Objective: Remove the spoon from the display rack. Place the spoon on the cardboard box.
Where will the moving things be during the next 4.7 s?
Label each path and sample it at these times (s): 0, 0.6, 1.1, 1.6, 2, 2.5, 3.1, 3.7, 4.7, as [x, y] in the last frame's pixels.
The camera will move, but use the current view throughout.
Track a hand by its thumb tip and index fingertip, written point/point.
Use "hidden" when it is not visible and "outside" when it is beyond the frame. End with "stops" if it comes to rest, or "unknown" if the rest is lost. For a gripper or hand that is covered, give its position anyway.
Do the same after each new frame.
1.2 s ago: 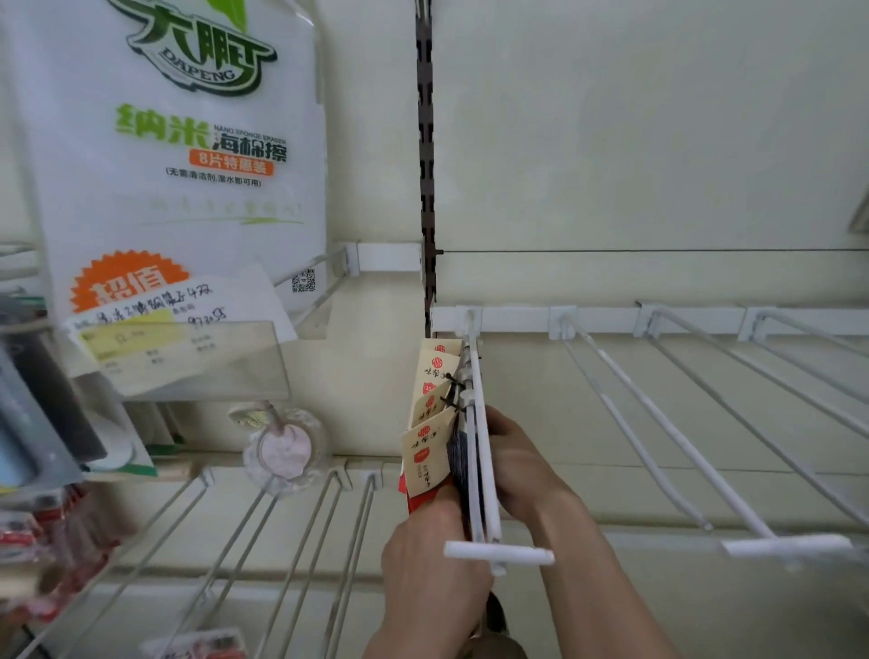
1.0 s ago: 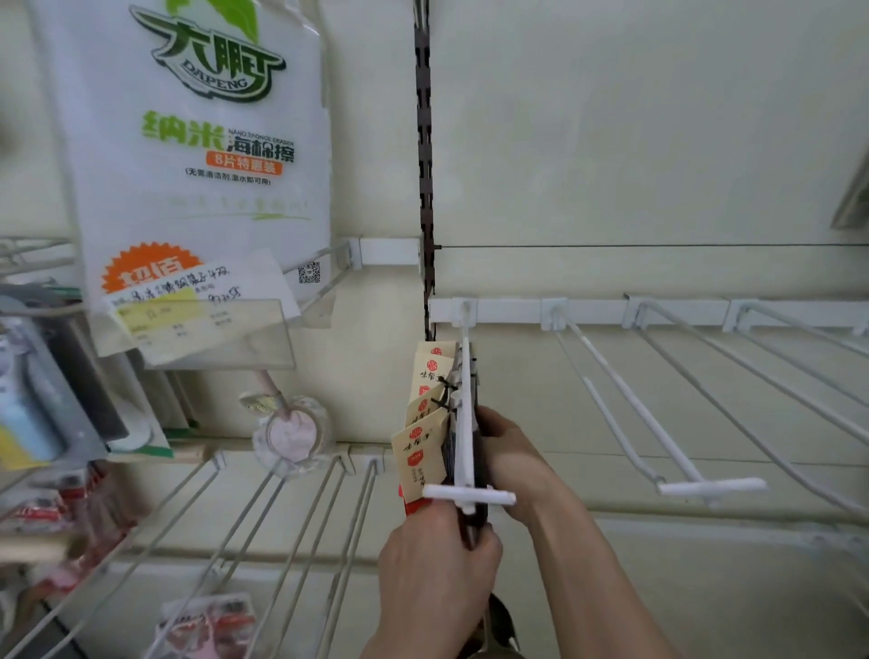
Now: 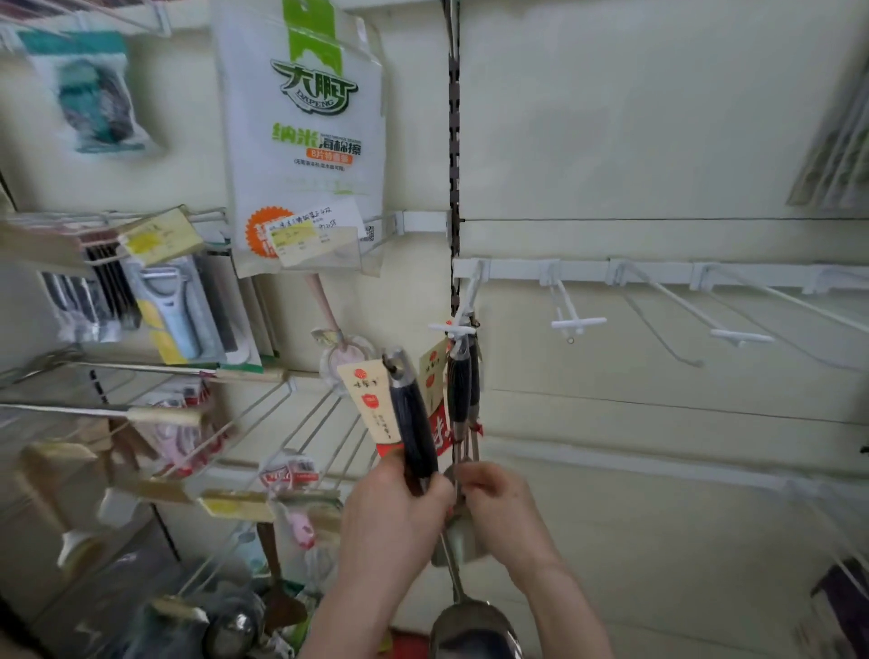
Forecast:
black-handled spatula with red tag: [437, 523] [416, 539] [405, 525] [395, 546] [320, 599] outside outside outside outside
black-handled spatula with red tag: [460, 451] [457, 483] [463, 488] [466, 511] [419, 569] outside outside outside outside
left hand: [444, 465]/[435, 476] [419, 470]/[417, 465] [407, 466]/[400, 464] [391, 478]/[385, 477] [312, 512]/[305, 510] outside outside outside outside
right hand: [471, 492]/[446, 472] [454, 486]/[441, 477] [456, 490]/[449, 508] [462, 506]/[455, 528] [407, 559]/[404, 588] outside outside outside outside

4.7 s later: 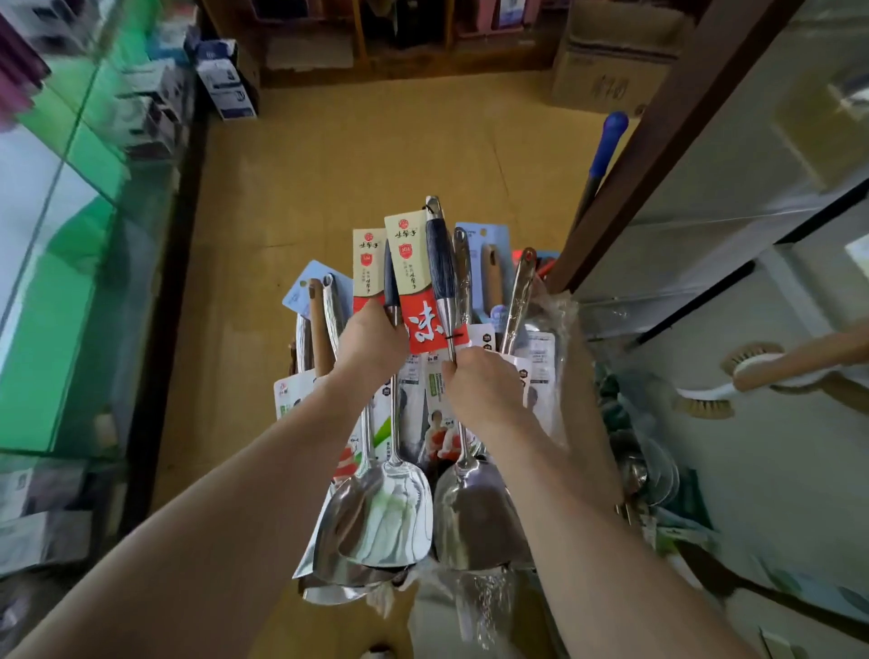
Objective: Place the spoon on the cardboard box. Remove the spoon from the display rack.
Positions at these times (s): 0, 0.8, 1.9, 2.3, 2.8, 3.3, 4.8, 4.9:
left hand: [398, 314]/[390, 324] [389, 361]/[383, 355] [616, 658]/[593, 560] unknown
right hand: [456, 360]/[457, 372] [454, 373]/[459, 363] outside unknown

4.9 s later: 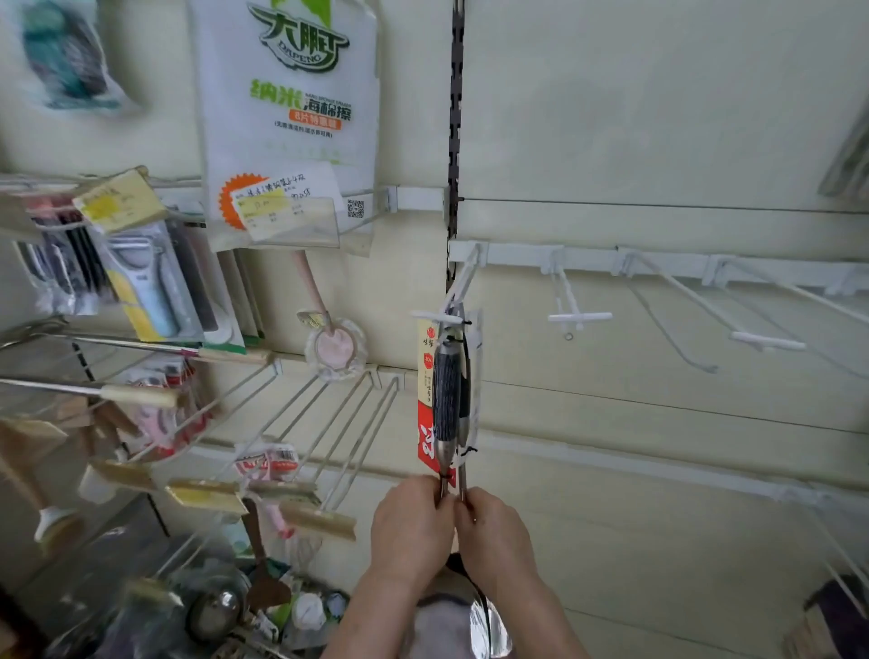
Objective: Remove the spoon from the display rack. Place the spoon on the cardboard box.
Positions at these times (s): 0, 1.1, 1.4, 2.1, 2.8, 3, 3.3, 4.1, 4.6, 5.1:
black-handled spatula with red tag: [444, 496] [385, 550] [338, 566] outside outside outside outside outside outside outside
black-handled spatula with red tag: [462, 486] [446, 533] [417, 532] [102, 648] outside outside outside outside outside outside
left hand: [448, 488]/[444, 519] [396, 541]/[403, 568] [345, 560]/[353, 581] outside outside outside outside outside outside outside
right hand: [461, 496]/[465, 522] [446, 546]/[443, 573] [421, 558]/[422, 590] [83, 658]/outside outside outside outside outside outside outside

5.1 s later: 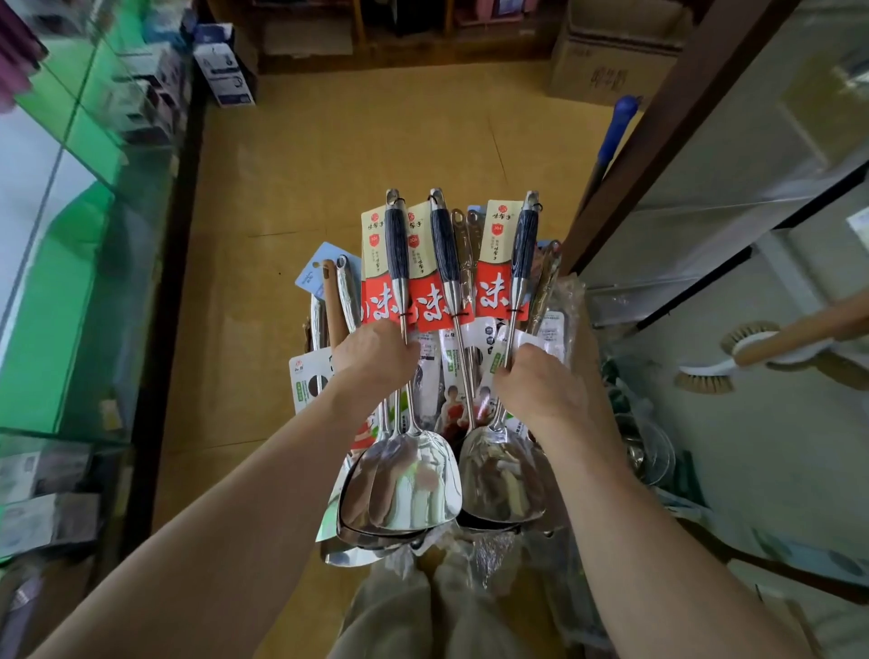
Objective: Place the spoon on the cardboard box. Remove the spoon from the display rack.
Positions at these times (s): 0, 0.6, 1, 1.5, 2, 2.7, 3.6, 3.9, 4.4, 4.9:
black-handled spatula with red tag: [509, 356] [511, 357] [512, 360] [513, 358] [515, 362] [623, 331] hidden hidden hidden hidden
left hand: [411, 331]/[392, 354] [425, 319]/[411, 347] [455, 310]/[439, 329] [493, 282]/[481, 293] [501, 297]/[492, 300] [645, 329]/[594, 323] unknown
right hand: [509, 365]/[511, 371] [511, 354]/[521, 367] [511, 321]/[521, 330] [502, 282]/[528, 302] [516, 254]/[529, 257] [682, 160]/[711, 191] unknown

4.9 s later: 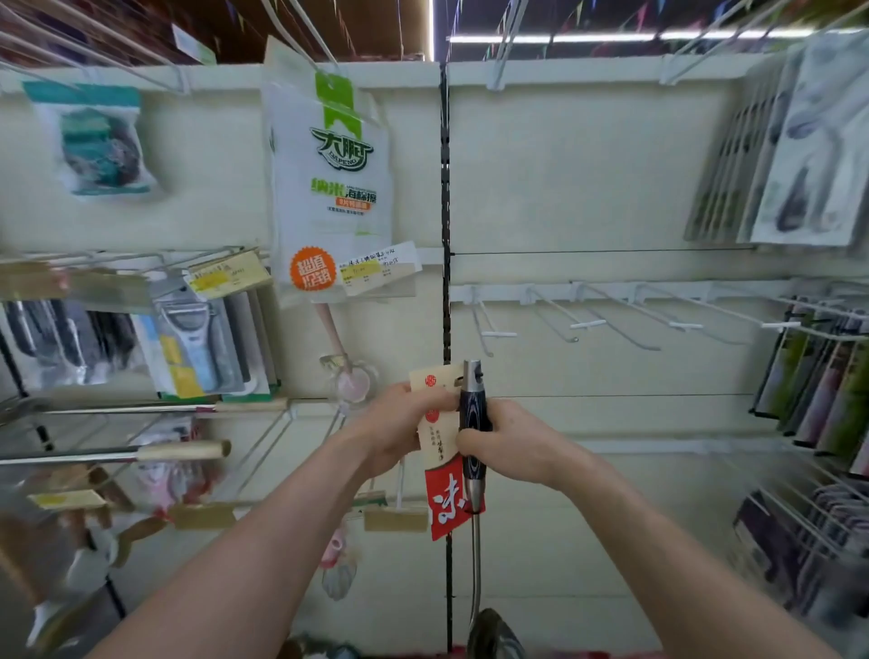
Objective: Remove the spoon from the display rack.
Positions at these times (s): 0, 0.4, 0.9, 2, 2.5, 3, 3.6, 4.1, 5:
black-handled spatula with red tag: [475, 523] [469, 519] [483, 531] [488, 508] [488, 507] [498, 503] [475, 455] [476, 444] [472, 429]
left hand: [466, 405]/[468, 409] [467, 368]/[486, 378] [472, 378]/[444, 394] [483, 360]/[496, 374] [487, 361]/[497, 377] [480, 362]/[482, 375] [478, 391]/[473, 378] [487, 357]/[469, 372] [477, 357]/[474, 365]
right hand: [455, 435]/[444, 432] [451, 435]/[448, 438] [463, 445]/[462, 443] [473, 413]/[486, 425] [474, 410]/[492, 428] [477, 409]/[494, 414] [470, 401]/[479, 407] [471, 388]/[475, 395] [487, 378]/[487, 386]

